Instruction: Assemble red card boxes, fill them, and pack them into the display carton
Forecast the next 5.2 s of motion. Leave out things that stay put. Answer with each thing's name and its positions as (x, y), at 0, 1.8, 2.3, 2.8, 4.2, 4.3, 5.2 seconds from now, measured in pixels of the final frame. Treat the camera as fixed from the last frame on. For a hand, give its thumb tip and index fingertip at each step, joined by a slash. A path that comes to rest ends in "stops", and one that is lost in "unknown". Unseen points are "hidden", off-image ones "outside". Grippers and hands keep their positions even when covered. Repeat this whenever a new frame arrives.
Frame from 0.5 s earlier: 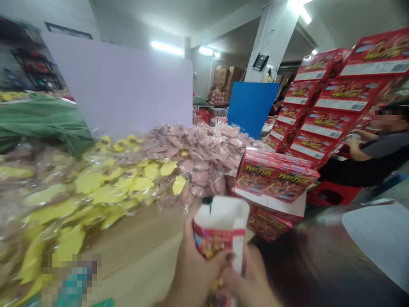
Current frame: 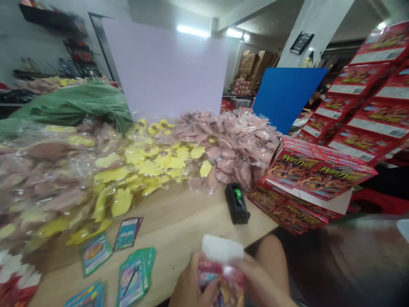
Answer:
red card box: (221, 277) outside (219, 215) (229, 209) (192, 241) (192, 241) (160, 210)
small bunch of game cards: hidden hidden hidden hidden (128, 275) (170, 274) (154, 164)
right hand: (233, 256)/(214, 257) outside (241, 204)/(245, 208) (228, 212)/(228, 227) (156, 257)/(156, 245) (179, 259)/(181, 241) (150, 147)/(153, 147)

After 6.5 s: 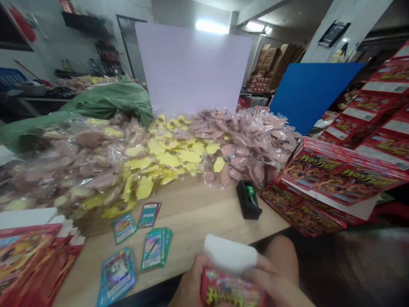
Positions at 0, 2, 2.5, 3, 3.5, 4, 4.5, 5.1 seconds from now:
red card box: (231, 281) (220, 221) (219, 218) (329, 165) (314, 168) (320, 173) hidden hidden
red card box: (22, 252) (22, 252) (156, 227) (237, 211) (287, 202) (275, 226) (226, 268) (210, 285)
right hand: (245, 271)/(226, 255) (219, 231)/(224, 216) (214, 216)/(222, 211) (332, 163)/(356, 161) (303, 166)/(308, 148) (285, 228)/(276, 201) (234, 244)/(220, 244) (222, 253)/(208, 252)

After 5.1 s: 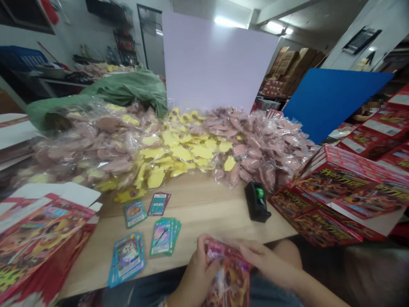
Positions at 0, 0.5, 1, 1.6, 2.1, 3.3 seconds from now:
red card box: (228, 275) (237, 291) (245, 209) (235, 206) stops
left hand: (219, 257)/(213, 238) (229, 284)/(213, 237) (230, 214)/(236, 195) (217, 209)/(228, 195) (220, 208)/(228, 191) (229, 212)/(239, 199)
right hand: (238, 247)/(222, 244) (237, 260)/(222, 261) (271, 209)/(271, 209) (266, 215)/(267, 216) (255, 217)/(256, 226) (239, 212)/(236, 221)

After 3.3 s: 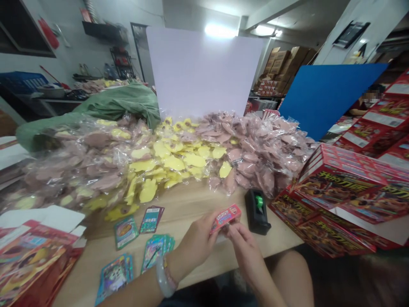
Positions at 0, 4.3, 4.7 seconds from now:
small bunch of game cards: hidden (208, 194) (220, 177)
right hand: (232, 228)/(229, 237) (214, 189)/(211, 190) (220, 169)/(222, 165)

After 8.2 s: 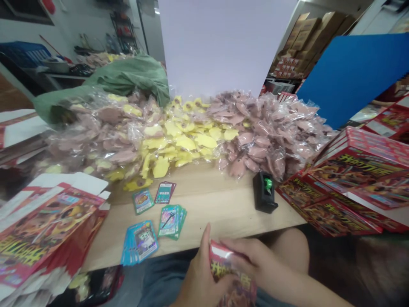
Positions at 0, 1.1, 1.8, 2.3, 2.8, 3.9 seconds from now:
red card box: (231, 275) (242, 200) (244, 199) (231, 208) (394, 184) (349, 158)
red card box: (45, 226) (45, 226) (45, 226) (21, 242) hidden (337, 213)
left hand: (227, 275)/(205, 225) (240, 204)/(243, 198) (241, 211)/(247, 201) (75, 218)/(49, 200) unknown
right hand: (228, 256)/(213, 241) (269, 192)/(268, 196) (245, 204)/(246, 216) (231, 202)/(234, 196) (391, 189)/(408, 189) (348, 156)/(364, 134)

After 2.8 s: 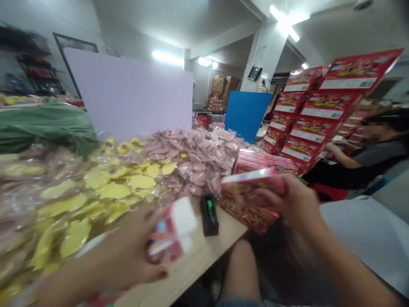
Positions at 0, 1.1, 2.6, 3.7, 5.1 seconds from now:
red card box: (252, 189) (240, 173) hidden hidden hidden
red card box: hidden (240, 211) outside (101, 261) (110, 282)
right hand: (249, 195)/(261, 190) (239, 172)/(241, 156) (184, 271)/(173, 264) (209, 220)/(212, 220) (126, 267)/(130, 253)

